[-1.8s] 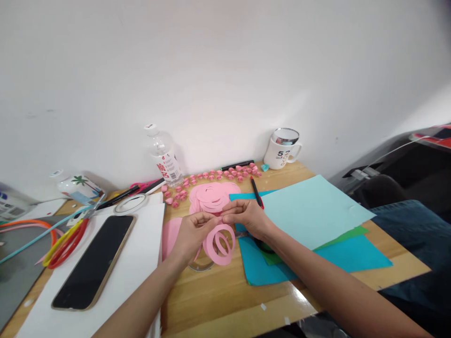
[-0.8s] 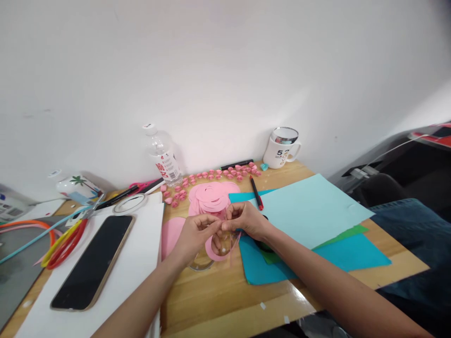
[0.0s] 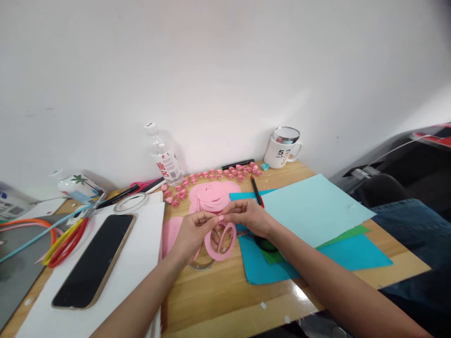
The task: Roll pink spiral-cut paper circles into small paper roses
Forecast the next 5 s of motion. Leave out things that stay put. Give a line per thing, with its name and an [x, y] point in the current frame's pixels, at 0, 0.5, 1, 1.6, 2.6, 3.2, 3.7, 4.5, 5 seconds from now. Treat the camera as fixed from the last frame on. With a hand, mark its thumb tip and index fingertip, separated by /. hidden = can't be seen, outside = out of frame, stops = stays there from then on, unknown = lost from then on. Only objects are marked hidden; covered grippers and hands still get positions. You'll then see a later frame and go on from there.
pink paper spiral: [220, 238] [221, 235] [220, 234] [220, 233] [221, 229] [221, 229] [219, 233] [220, 227] [220, 225]
left hand: [223, 218]/[221, 224] [222, 219]/[220, 225] [218, 214]/[219, 226] [220, 216]/[218, 226] [218, 214]/[216, 223] [218, 215]/[218, 221] [218, 215]/[218, 223] [216, 215]/[214, 222] [211, 223]/[212, 221]
right hand: [226, 219]/[223, 215] [228, 218]/[226, 214] [227, 214]/[225, 210] [228, 214]/[227, 209] [229, 212]/[227, 206] [229, 207]/[229, 205] [229, 210]/[229, 205] [230, 208]/[229, 204] [228, 216]/[226, 212]

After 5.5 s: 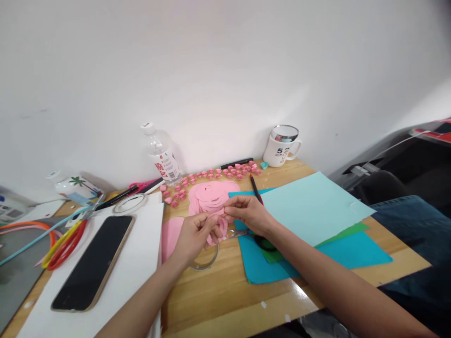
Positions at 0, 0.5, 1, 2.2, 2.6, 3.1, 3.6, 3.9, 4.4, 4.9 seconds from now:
pink paper spiral: [218, 225] [220, 225] [221, 227] [225, 233] [223, 230] [225, 232] [223, 229] [225, 231] [224, 228] [222, 224]

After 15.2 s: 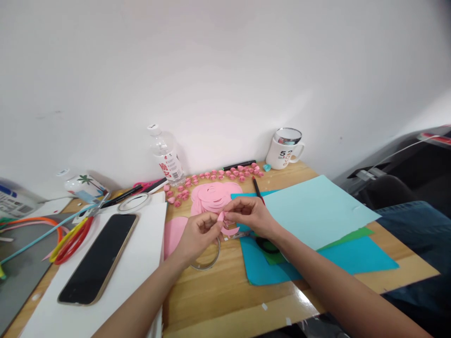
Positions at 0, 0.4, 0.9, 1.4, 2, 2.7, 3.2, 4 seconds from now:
left hand: [227, 223]/[224, 231] [228, 225]/[225, 231] [228, 225]/[226, 232] [228, 226]/[229, 234] [223, 219]/[229, 228] [222, 218]/[222, 217] [223, 218]/[222, 217] [227, 222]/[224, 221]

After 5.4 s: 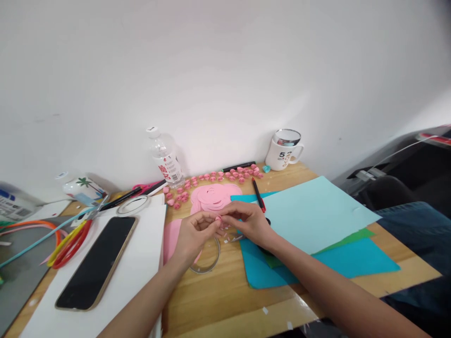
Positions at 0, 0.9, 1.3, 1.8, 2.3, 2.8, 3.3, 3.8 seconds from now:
pink paper spiral: [218, 222] [219, 221] [218, 223] [216, 221] [215, 217] [206, 210] stops
left hand: [222, 222]/[220, 220] [224, 224]/[220, 222] [223, 226]/[219, 225] [222, 225]/[219, 223] [219, 222]/[214, 217] [209, 212]/[208, 212] [206, 212]/[204, 210] [206, 211]/[205, 209]
right hand: [223, 220]/[219, 217] [223, 219]/[220, 221] [225, 222]/[219, 223] [222, 223]/[222, 227] [220, 219]/[221, 223] [211, 214]/[209, 219] [207, 217]/[205, 220] [207, 215]/[206, 217]

